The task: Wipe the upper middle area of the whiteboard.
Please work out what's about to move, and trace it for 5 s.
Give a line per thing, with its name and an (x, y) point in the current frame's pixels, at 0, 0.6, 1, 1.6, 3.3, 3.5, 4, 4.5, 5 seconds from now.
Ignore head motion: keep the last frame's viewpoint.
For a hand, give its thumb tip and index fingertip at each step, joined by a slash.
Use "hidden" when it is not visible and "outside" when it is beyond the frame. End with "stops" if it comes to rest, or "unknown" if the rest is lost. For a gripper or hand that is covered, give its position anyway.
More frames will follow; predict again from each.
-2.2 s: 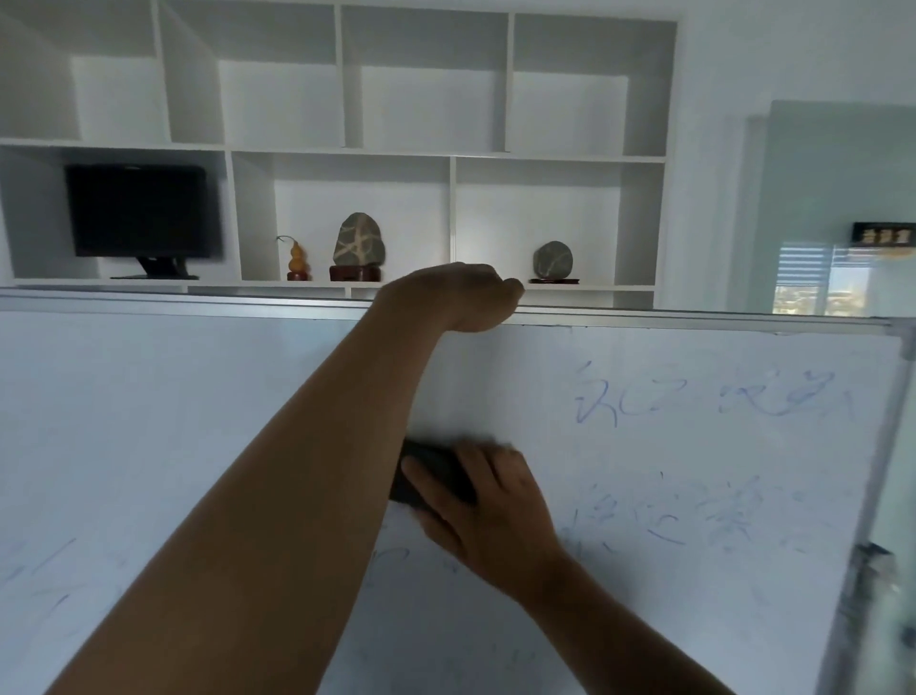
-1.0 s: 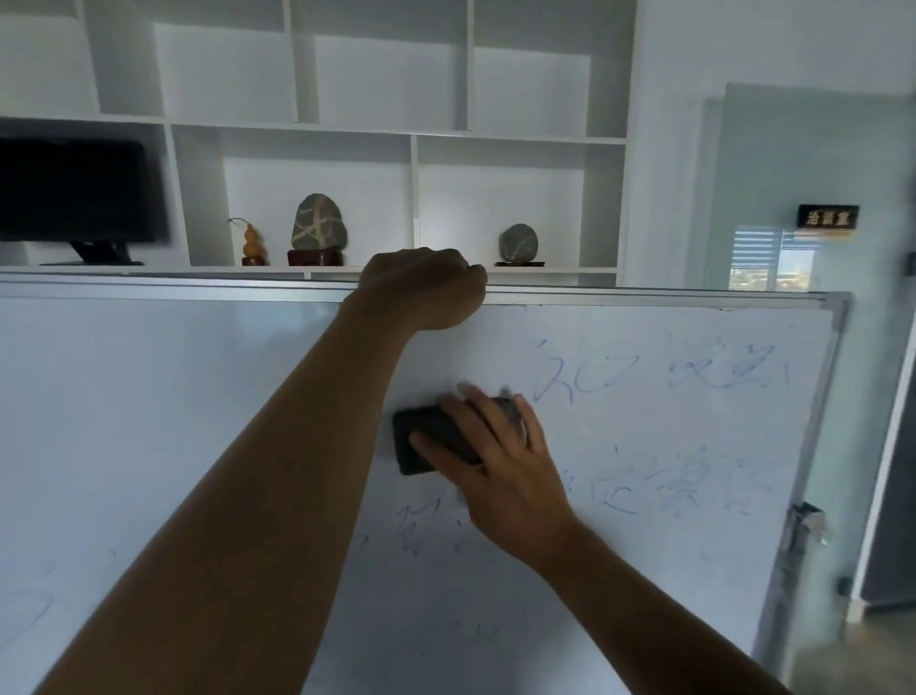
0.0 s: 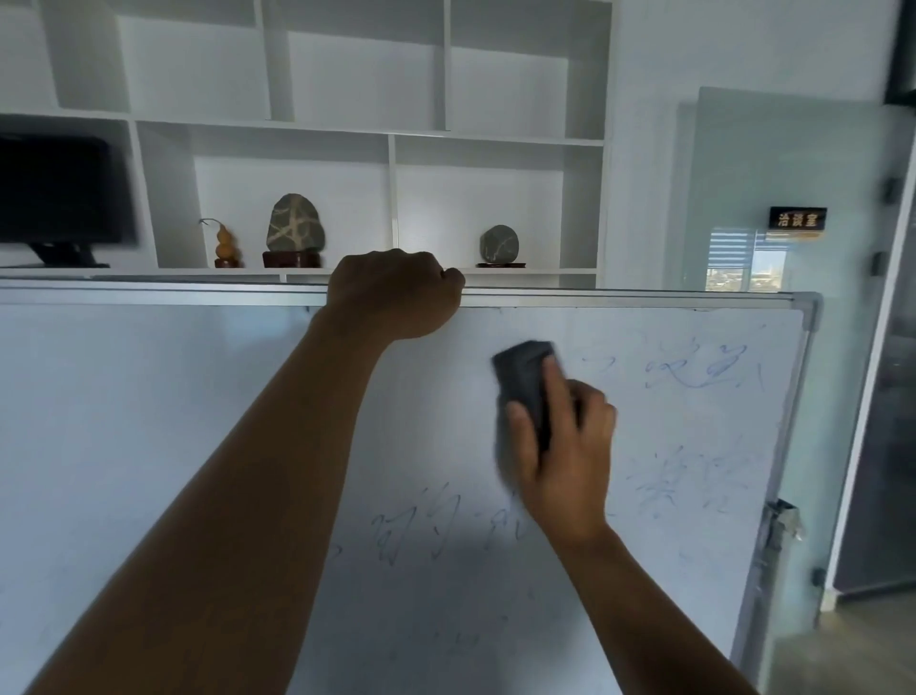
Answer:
dark grey whiteboard eraser: (534, 391) (539, 410) (530, 434) (539, 439) (595, 367) (631, 349) (601, 358) (598, 382) (595, 411)
left hand: (441, 270)/(420, 294) (444, 266)/(420, 289) (444, 263)/(420, 288) (445, 263)/(420, 285) (560, 259)/(524, 286) (552, 272)/(529, 299) (554, 267)/(529, 300) (556, 276)/(516, 296) (547, 264)/(519, 280)
right hand: (512, 402)/(542, 356) (520, 421)/(544, 374) (515, 445)/(535, 400) (523, 450)/(543, 403) (585, 384)/(586, 339) (616, 367)/(627, 318) (598, 374)/(596, 332) (610, 403)/(598, 358) (607, 424)/(594, 400)

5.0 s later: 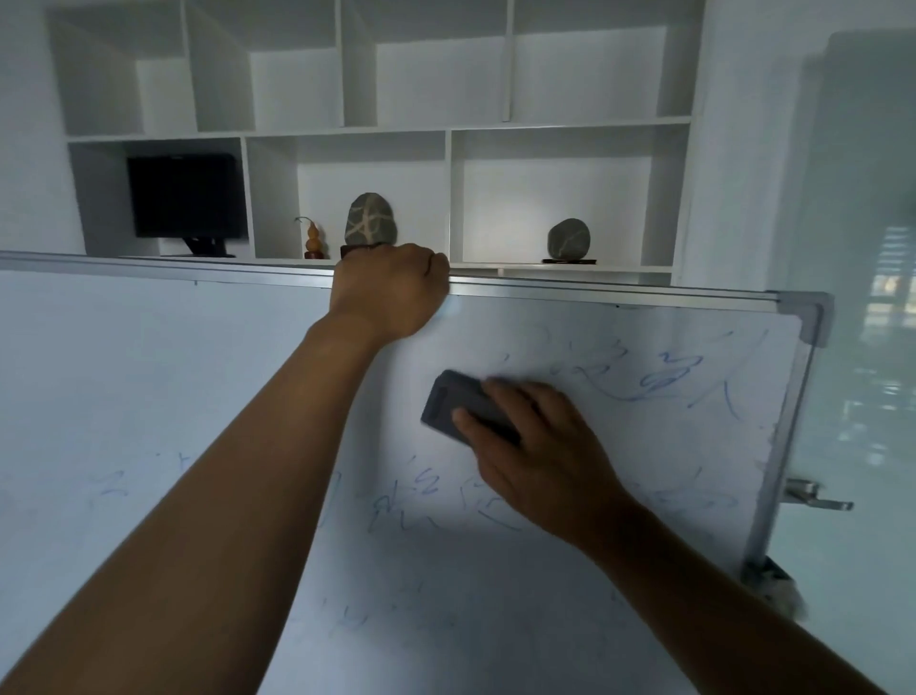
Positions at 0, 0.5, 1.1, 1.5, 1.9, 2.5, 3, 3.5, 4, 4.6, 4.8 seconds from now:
dark grey whiteboard eraser: (472, 411) (535, 362) (564, 360) (512, 407) (525, 404) (551, 405) (567, 407) (644, 379) (622, 395) (603, 416) (599, 425)
left hand: (432, 249)/(415, 267) (430, 250)/(412, 279) (439, 244)/(418, 272) (435, 246)/(418, 277) (437, 252)/(419, 281) (439, 249)/(416, 288) (535, 258)/(518, 272) (541, 266)/(509, 285) (537, 261)/(505, 300) stops
right hand: (488, 427)/(471, 399) (529, 386)/(534, 348) (555, 381)/(564, 346) (522, 428)/(517, 392) (531, 428)/(526, 394) (552, 426)/(553, 389) (567, 429)/(572, 383) (629, 400)/(647, 354) (612, 423)/(624, 376) (600, 443)/(602, 400) (593, 452)/(600, 408)

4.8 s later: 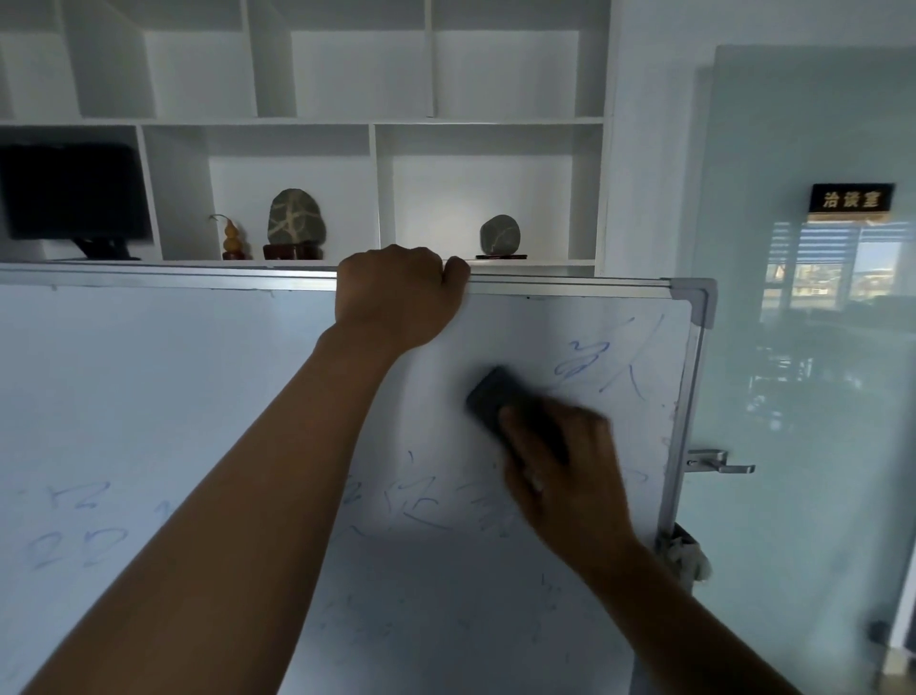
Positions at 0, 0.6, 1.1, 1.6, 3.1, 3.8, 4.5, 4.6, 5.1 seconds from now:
dark grey whiteboard eraser: (515, 416) (580, 419) (596, 435) (596, 453) (589, 421) (649, 389) (598, 380) (628, 374) (663, 348)
right hand: (511, 444)/(516, 399) (566, 437)/(584, 394) (582, 451)/(601, 409) (586, 469)/(604, 428) (577, 443)/(601, 394) (617, 402)/(669, 363) (582, 398)/(611, 348) (610, 393)/(643, 343) (626, 360)/(680, 332)

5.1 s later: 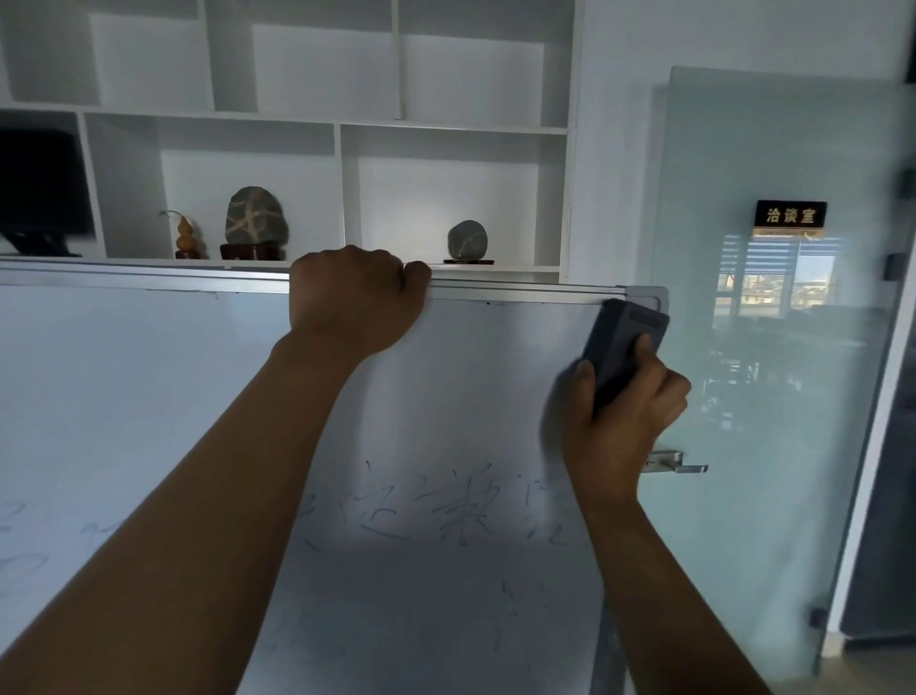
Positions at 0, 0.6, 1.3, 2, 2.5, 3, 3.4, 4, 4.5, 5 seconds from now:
dark grey whiteboard eraser: (620, 354) (285, 439) (639, 349) (591, 489) (587, 539) (578, 544) (578, 574) (594, 597) (580, 605) (566, 657)
left hand: (405, 256)/(374, 308) (386, 241)/(387, 263) (398, 255)/(376, 300) (403, 254)/(384, 285) (402, 261)/(378, 287) (400, 259)/(375, 291) (403, 263)/(375, 291) (406, 263)/(373, 281) (428, 350)/(404, 284) outside/(523, 677)
right hand: (585, 365)/(636, 338) (267, 465)/(260, 414) (611, 364)/(654, 328) (568, 496)/(601, 475) (558, 550)/(597, 529) (553, 554)/(587, 527) (549, 602)/(594, 554) (555, 630)/(603, 590) (547, 637)/(601, 597) (534, 677)/(577, 651)

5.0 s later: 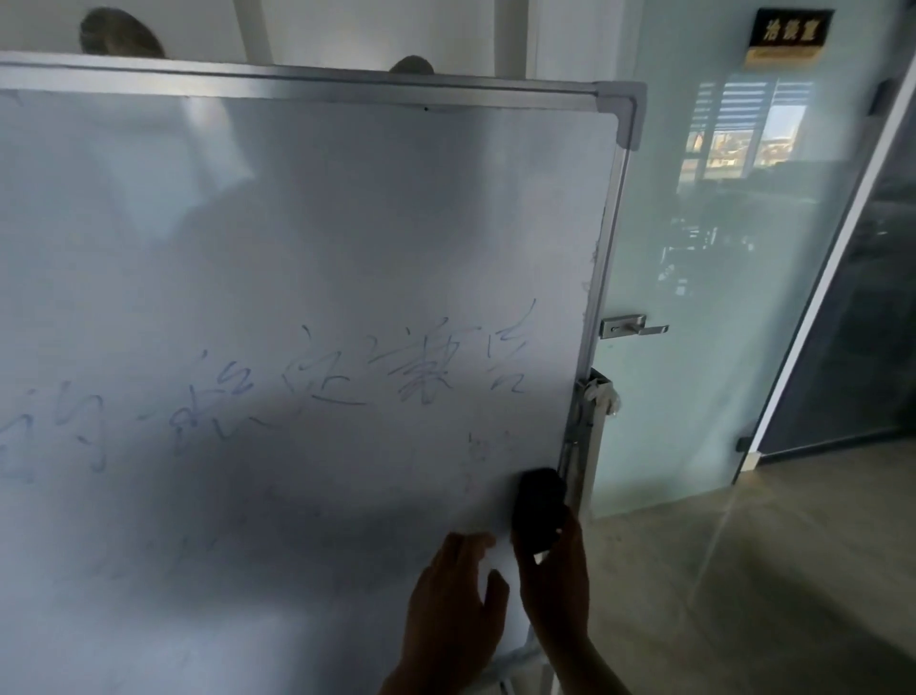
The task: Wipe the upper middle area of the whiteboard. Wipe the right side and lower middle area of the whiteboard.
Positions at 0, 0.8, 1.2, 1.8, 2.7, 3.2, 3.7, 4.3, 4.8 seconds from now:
dark grey whiteboard eraser: (540, 509) (510, 485) (534, 465) (541, 498) (532, 524) (528, 541) (528, 547) (477, 550) (511, 463)
left hand: (502, 565)/(500, 532) (547, 501)/(504, 492) (562, 462)/(532, 471) (559, 485)/(531, 506) (541, 521)/(527, 531) (537, 541)/(524, 553) (536, 545)/(519, 553) (485, 537)/(472, 557) (527, 454)/(496, 470)
right hand: (510, 528)/(550, 502) (565, 514)/(548, 484) (607, 396)/(583, 405) (608, 411)/(588, 428) (616, 419)/(592, 445) (620, 423)/(579, 445) (619, 427)/(587, 445) (630, 428)/(602, 454) (630, 427)/(594, 452)

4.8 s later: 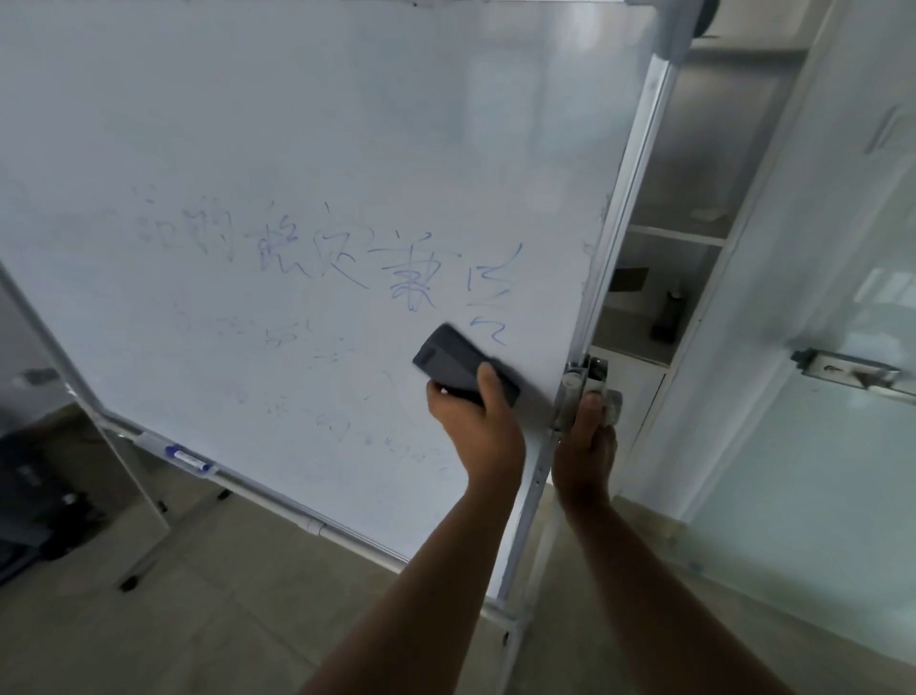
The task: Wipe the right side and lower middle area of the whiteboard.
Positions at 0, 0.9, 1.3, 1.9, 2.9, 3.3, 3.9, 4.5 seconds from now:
dark grey whiteboard eraser: (465, 368) (533, 310) (531, 276) (418, 257) (376, 279) (390, 270) (407, 261) (334, 245)
left hand: (482, 368)/(452, 368) (552, 334)/(496, 296) (538, 296)/(482, 255) (446, 250)/(416, 262) (394, 273)/(357, 289) (411, 266)/(375, 277) (424, 264)/(390, 266) (337, 226)/(328, 249)
right hand: (591, 396)/(560, 409) (588, 397)/(561, 411) (590, 394)/(563, 397) (589, 397)/(557, 415) (592, 288)/(586, 314) (592, 288)/(581, 317) (596, 290)/(580, 319) (602, 286)/(582, 313)

